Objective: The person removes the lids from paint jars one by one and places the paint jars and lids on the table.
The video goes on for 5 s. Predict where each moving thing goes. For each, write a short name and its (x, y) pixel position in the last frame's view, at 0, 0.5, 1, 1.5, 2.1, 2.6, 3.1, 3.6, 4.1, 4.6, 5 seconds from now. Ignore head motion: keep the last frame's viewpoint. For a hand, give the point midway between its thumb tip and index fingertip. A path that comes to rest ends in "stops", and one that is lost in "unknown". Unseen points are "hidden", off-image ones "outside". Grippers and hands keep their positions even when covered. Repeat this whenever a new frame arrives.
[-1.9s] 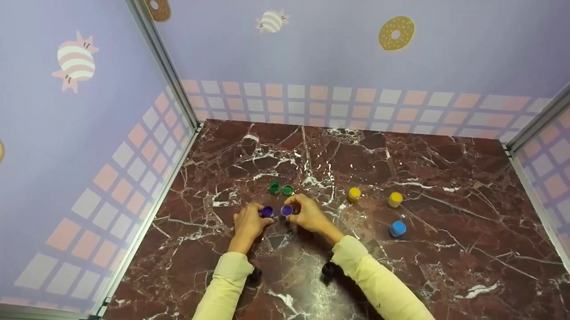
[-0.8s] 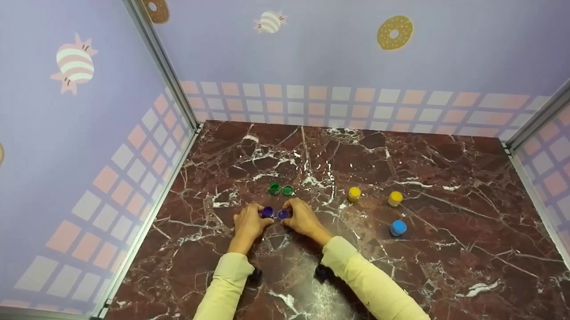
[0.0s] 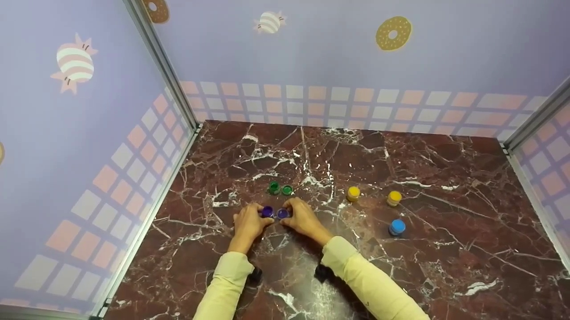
right hand: (280, 211) (285, 208) (306, 196) (328, 184) (344, 182) (345, 188) (346, 189) (348, 197) (349, 207) (348, 214) (348, 221)

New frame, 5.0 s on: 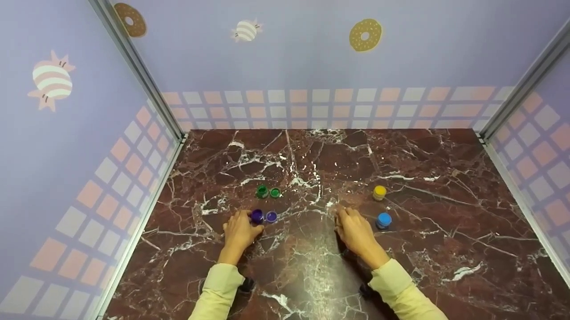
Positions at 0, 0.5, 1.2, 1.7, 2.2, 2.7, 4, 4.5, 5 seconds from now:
yellow paint jar lid: hidden hidden hidden (325, 244) (321, 250) (318, 252) stops
left hand: (254, 215) (253, 220) (292, 242) (309, 249) (312, 251) (314, 253) (311, 252) stops
right hand: (336, 219) (332, 220) (328, 235) (322, 243) (318, 247) (316, 249) stops

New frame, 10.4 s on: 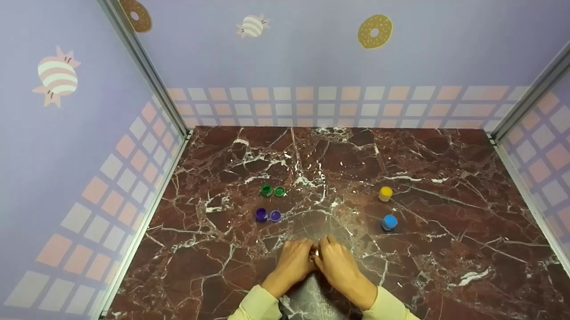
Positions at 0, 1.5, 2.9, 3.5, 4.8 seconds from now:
right hand: (315, 250) (312, 256) (313, 248) (312, 254) (321, 238)

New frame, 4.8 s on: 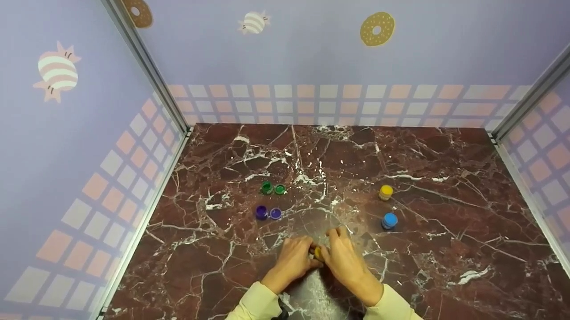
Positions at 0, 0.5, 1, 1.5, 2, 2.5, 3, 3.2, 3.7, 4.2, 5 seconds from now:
yellow paint jar lid: (319, 252) hidden hidden hidden hidden (331, 246) (339, 242) (342, 241) (348, 240) (357, 234) (356, 229)
right hand: (321, 236) (315, 243) (316, 247) (314, 248) (314, 248) (322, 242) (333, 238) (337, 236) (345, 233) (355, 227) (355, 221)

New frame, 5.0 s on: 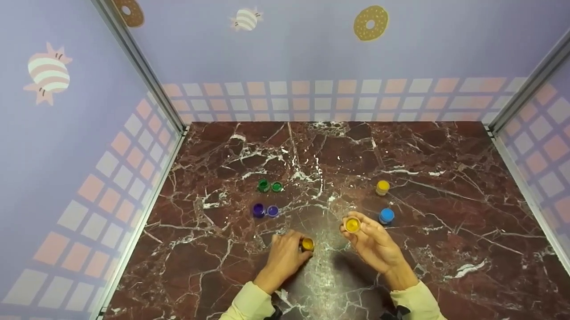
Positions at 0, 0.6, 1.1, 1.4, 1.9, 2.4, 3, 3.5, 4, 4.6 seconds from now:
yellow paint jar: (307, 244) (289, 240) (275, 235) (265, 234) (258, 233) stops
yellow paint jar lid: (352, 225) (353, 225) (354, 225) (354, 225) (352, 225) (340, 228) (323, 229) (302, 226) (289, 225) (275, 228)
left hand: (306, 242) (290, 236) (275, 232) (265, 230) (258, 231) stops
right hand: (351, 217) (352, 218) (352, 218) (352, 219) (349, 219) (336, 222) (317, 226) (297, 225) (284, 224) (269, 225)

